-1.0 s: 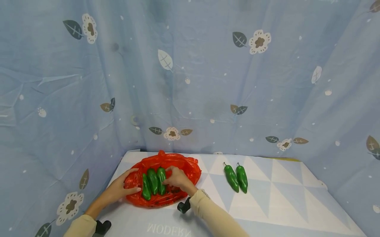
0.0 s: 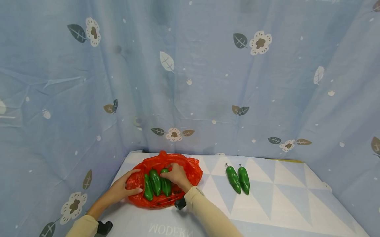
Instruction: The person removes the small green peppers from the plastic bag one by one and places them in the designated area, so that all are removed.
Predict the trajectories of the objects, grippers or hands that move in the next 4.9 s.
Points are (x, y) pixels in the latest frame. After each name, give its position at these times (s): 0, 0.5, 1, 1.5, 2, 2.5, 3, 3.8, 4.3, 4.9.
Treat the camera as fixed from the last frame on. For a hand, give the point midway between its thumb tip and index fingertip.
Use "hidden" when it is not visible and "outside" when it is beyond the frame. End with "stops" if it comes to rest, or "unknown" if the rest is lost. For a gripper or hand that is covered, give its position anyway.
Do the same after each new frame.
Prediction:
small green pepper: (166, 182) (166, 183) (172, 185) (176, 186) (180, 184) (185, 182) (192, 180) (205, 178) (216, 178) (225, 176)
right hand: (161, 173) (161, 174) (166, 176) (169, 177) (173, 174) (178, 172) (185, 169) (200, 167) (211, 167) (221, 165)

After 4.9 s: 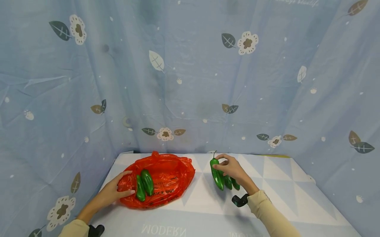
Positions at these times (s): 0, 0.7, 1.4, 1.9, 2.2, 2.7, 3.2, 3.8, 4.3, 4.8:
small green pepper: (217, 174) (231, 173) (243, 174) stops
right hand: (212, 163) (227, 163) (239, 164) (244, 165) (243, 167) (242, 167) (244, 165) (235, 160) (216, 160) (197, 163)

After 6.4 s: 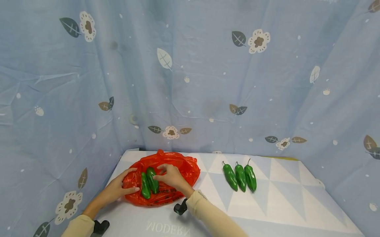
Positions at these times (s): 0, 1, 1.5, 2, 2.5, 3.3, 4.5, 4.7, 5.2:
small green pepper: (153, 180) (153, 181) (153, 181) (156, 181) (158, 182) (161, 183) (176, 184) (180, 183) (189, 180)
right hand: (153, 174) (149, 172) (148, 174) (152, 173) (152, 174) (155, 175) (170, 175) (174, 173) (183, 170)

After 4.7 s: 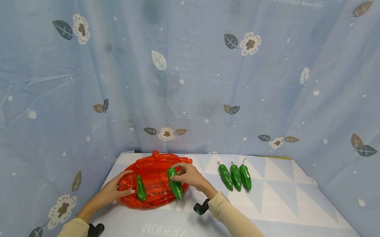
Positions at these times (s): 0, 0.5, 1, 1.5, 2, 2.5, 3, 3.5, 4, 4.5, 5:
small green pepper: (175, 184) (183, 181) (195, 179) (207, 179) (221, 177) (236, 177) (250, 178) (257, 179) stops
right hand: (169, 174) (178, 171) (189, 170) (202, 169) (217, 167) (233, 166) (247, 169) (255, 169) stops

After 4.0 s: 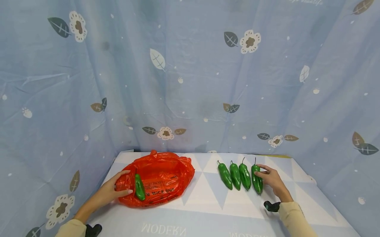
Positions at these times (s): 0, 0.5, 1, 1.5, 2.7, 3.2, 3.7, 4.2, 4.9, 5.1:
right hand: (255, 170) (254, 169) (254, 169) (253, 163) (194, 162) (167, 169) (152, 176) (145, 178) (138, 184) (137, 183)

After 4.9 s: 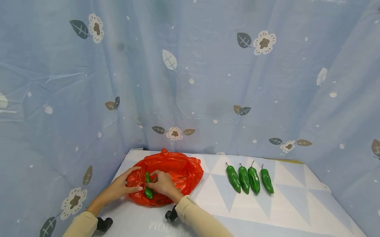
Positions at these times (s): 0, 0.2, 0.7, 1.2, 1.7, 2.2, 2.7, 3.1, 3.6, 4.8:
small green pepper: (148, 186) (149, 186) (149, 186) (152, 186) (153, 187) (160, 188) (163, 188) (168, 188) (174, 187) (200, 179)
right hand: (146, 182) (146, 181) (145, 178) (145, 178) (146, 181) (151, 181) (155, 179) (160, 177) (166, 176) (192, 168)

